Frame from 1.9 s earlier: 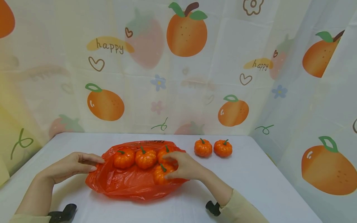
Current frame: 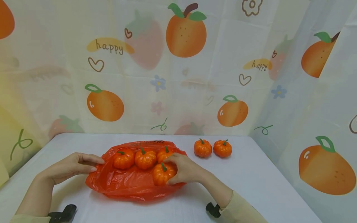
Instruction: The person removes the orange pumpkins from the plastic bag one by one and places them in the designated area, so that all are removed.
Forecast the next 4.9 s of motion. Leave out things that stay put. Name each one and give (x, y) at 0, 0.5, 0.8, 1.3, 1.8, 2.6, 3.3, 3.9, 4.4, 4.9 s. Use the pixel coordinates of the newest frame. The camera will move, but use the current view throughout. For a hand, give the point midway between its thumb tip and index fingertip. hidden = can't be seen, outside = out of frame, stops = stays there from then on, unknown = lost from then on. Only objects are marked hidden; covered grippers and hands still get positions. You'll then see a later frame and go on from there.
small orange pumpkin: (163, 174) (164, 170) (165, 166) (167, 161) (170, 157) (190, 144) (205, 138) (217, 133) (228, 131) (237, 135)
right hand: (162, 172) (162, 168) (163, 165) (165, 160) (170, 154) (187, 143) (202, 137) (214, 131) (225, 130) (234, 133)

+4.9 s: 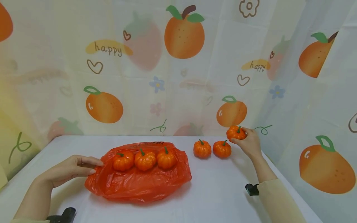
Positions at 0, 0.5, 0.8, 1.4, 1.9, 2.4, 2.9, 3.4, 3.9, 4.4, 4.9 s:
small orange pumpkin: (236, 135) (240, 137) (241, 140) (242, 146) (241, 147) stops
right hand: (234, 133) (238, 136) (239, 138) (241, 145) (241, 146) (240, 147) (240, 147) (240, 143) (239, 134) (229, 127) (209, 119)

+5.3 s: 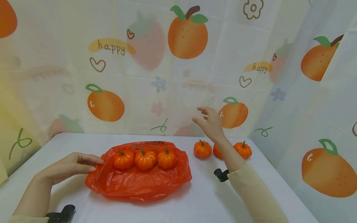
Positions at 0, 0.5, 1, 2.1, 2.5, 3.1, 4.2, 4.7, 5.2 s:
right hand: (191, 114) (160, 116) (134, 126) (120, 153) (119, 154) stops

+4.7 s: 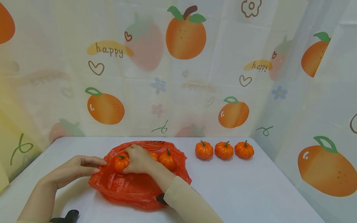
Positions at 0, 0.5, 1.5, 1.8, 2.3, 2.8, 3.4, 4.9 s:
small orange pumpkin: (122, 163) (121, 161) (124, 153) (128, 146) (135, 136) (145, 130) (160, 127) (195, 140)
right hand: (120, 161) (120, 158) (123, 151) (126, 144) (134, 135) (143, 129) (158, 126) (192, 139)

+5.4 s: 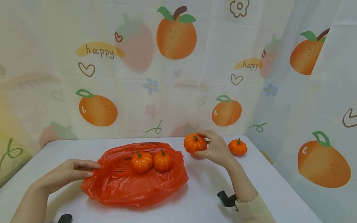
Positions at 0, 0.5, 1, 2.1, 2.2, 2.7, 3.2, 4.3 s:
small orange pumpkin: (195, 144) (201, 148) (203, 150) (204, 160) (204, 161) (204, 165) stops
right hand: (192, 142) (198, 147) (201, 149) (202, 159) (202, 160) (202, 163) (201, 164) (200, 158)

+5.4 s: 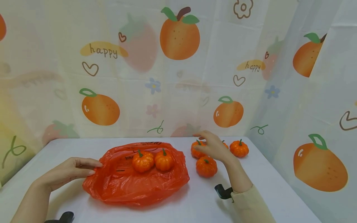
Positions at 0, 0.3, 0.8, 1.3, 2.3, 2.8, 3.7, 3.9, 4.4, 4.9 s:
right hand: (189, 141) (181, 134) (167, 126) (154, 125) (136, 141) (134, 149) (134, 154) (135, 155) (136, 158) (137, 159)

